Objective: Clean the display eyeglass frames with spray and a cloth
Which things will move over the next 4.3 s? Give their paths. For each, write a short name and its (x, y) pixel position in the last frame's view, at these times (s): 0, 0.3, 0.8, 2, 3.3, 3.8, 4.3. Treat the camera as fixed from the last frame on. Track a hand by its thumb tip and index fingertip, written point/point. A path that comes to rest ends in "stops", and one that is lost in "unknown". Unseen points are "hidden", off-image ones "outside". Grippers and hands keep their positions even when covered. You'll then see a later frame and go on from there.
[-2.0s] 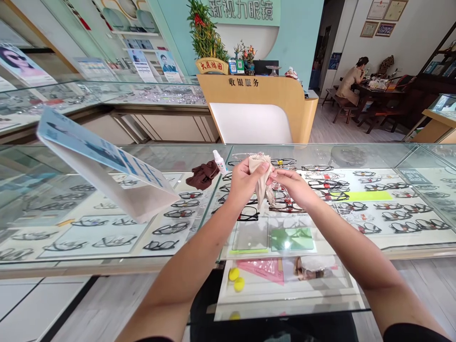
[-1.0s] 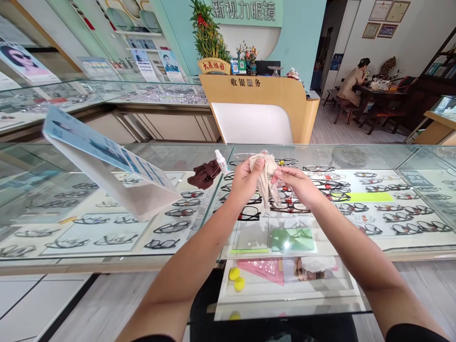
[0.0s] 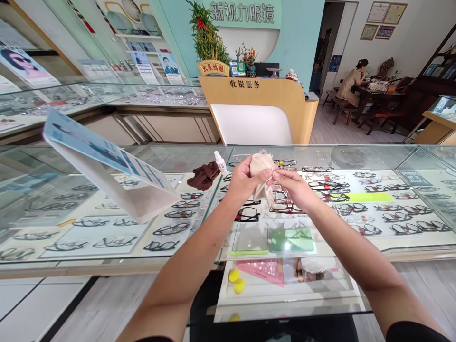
clear-framed eyeglasses: (271, 168) (268, 169) (270, 170) (283, 159) (290, 98) (293, 92) (292, 91)
beige cleaning cloth: (262, 173) (260, 175) (261, 173) (252, 172) (225, 107) (232, 110) (233, 109)
left hand: (276, 170)/(267, 162) (270, 162)/(263, 170) (277, 170)/(265, 168) (249, 150)/(256, 157) (280, 119)/(240, 65) (277, 111)/(245, 73) (270, 106)/(246, 79)
right hand: (269, 172)/(268, 185) (266, 174)/(266, 189) (269, 173)/(267, 186) (289, 158)/(283, 172) (302, 126)/(335, 61) (306, 117)/(325, 77) (311, 113)/(334, 66)

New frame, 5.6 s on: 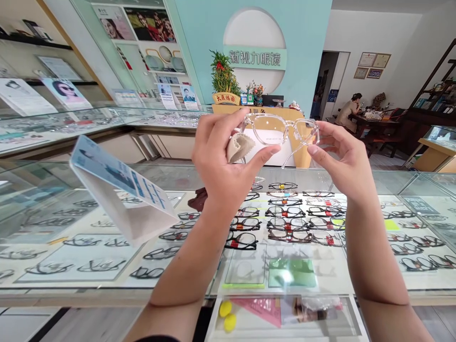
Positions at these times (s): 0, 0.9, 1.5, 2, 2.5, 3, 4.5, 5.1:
clear-framed eyeglasses: (284, 130) (288, 123) (288, 123) (291, 122) (286, 123) (285, 123) (279, 129) (285, 133)
beige cleaning cloth: (239, 147) (236, 143) (236, 143) (239, 143) (238, 146) (240, 146) (242, 152) (247, 152)
left hand: (283, 154)/(249, 112) (269, 146)/(246, 104) (268, 141)/(247, 104) (269, 141)/(249, 102) (274, 145)/(242, 100) (274, 146)/(247, 106) (272, 143)/(230, 102) (279, 158)/(236, 108)
right hand: (306, 148)/(307, 125) (310, 145)/(323, 113) (310, 144)/(323, 107) (309, 144)/(332, 99) (308, 144)/(321, 109) (308, 144)/(319, 111) (328, 133)/(320, 115) (340, 125)/(314, 120)

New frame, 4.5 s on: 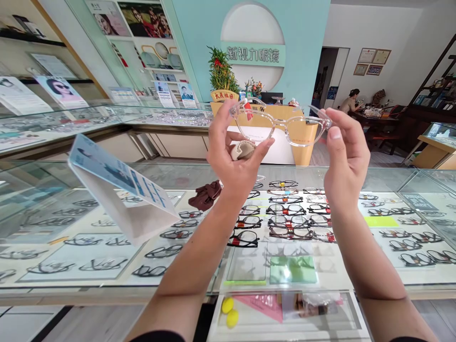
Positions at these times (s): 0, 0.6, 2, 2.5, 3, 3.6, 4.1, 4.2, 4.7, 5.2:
clear-framed eyeglasses: hidden hidden (288, 138) (303, 150) (296, 150) (313, 161) (310, 182) (310, 182) (311, 185) (315, 186)
beige cleaning cloth: (242, 150) (248, 150) (247, 159) (269, 188) (273, 197) (266, 180) (267, 194) (267, 195) (267, 199) (266, 201)
left hand: (272, 141)/(230, 100) (280, 156)/(236, 105) (284, 147)/(245, 106) (270, 115)/(286, 136) (286, 128)/(304, 149) (290, 184)/(276, 185) (290, 198)/(275, 198) (292, 200)/(276, 199) (292, 202)/(277, 201) (289, 205)/(276, 203)
right hand: (329, 131)/(321, 112) (342, 122)/(316, 117) (322, 125)/(301, 128) (288, 162)/(285, 133) (285, 164)/(289, 149) (316, 166)/(319, 166) (319, 181)/(316, 181) (318, 182)/(315, 183) (320, 185)/(314, 184) (319, 166)/(316, 164)

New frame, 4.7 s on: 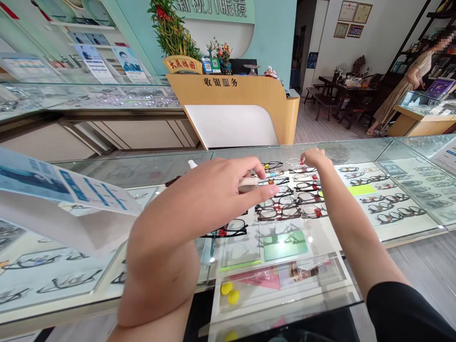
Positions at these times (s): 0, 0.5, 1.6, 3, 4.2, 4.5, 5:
beige cleaning cloth: (248, 184) (248, 187) (287, 204) hidden hidden hidden hidden
dark round eyeglasses with red tag: (279, 214) (279, 214) (284, 212) (268, 113) (260, 110) (264, 112) (271, 118)
left hand: (276, 185)/(260, 185) (273, 188)/(259, 188) (272, 212)/(267, 215) (277, 131)/(261, 125) (268, 130)/(254, 124) (270, 129)/(258, 125) (277, 141)/(261, 133)
right hand: (306, 163)/(299, 162) (304, 142)/(300, 141) (307, 102)/(329, 133) (266, 127)/(279, 141) (297, 92)/(301, 91) (272, 108)/(281, 116) (270, 119)/(281, 108)

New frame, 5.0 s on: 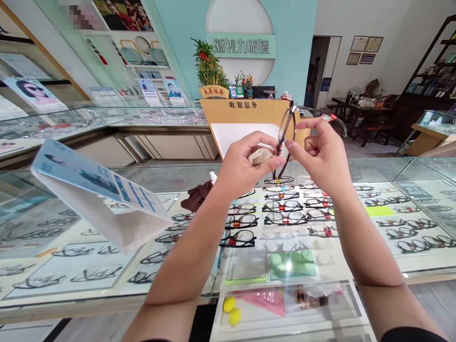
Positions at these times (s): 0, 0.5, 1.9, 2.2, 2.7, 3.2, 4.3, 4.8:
beige cleaning cloth: (260, 155) hidden (233, 244) (232, 231) stops
dark round eyeglasses with red tag: (285, 140) (261, 127) (290, 176) (306, 188) (314, 190) (312, 194) (283, 223) (297, 210)
small white spray bottle: (213, 177) (213, 177) (213, 177) (213, 177) (216, 176) (248, 191) (259, 229) (249, 220)
left hand: (289, 160)/(275, 151) (276, 141)/(261, 138) (259, 181)/(246, 183) (245, 200)/(238, 191) (228, 176)/(218, 173) (259, 180)/(256, 176) (263, 202)/(266, 218) (249, 195)/(254, 207)
right hand: (283, 141)/(294, 131) (305, 138)/(316, 123) (279, 197)/(276, 185) (292, 206)/(290, 193) (305, 201)/(299, 192) (307, 206)/(296, 200) (286, 232)/(273, 227) (299, 219)/(283, 215)

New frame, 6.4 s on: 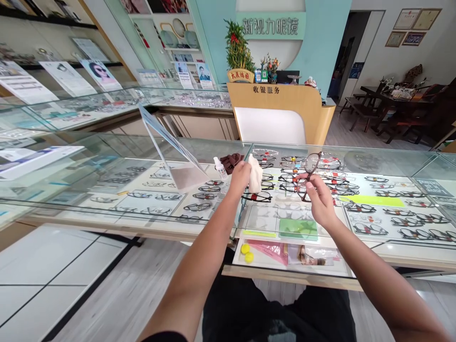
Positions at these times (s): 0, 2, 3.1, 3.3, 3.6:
beige cleaning cloth: (254, 175) (291, 188) (291, 193) stops
left hand: (252, 165)/(251, 169) (292, 184)/(295, 185) (297, 196)/(294, 183) (293, 185)/(294, 183) (285, 174)/(295, 177)

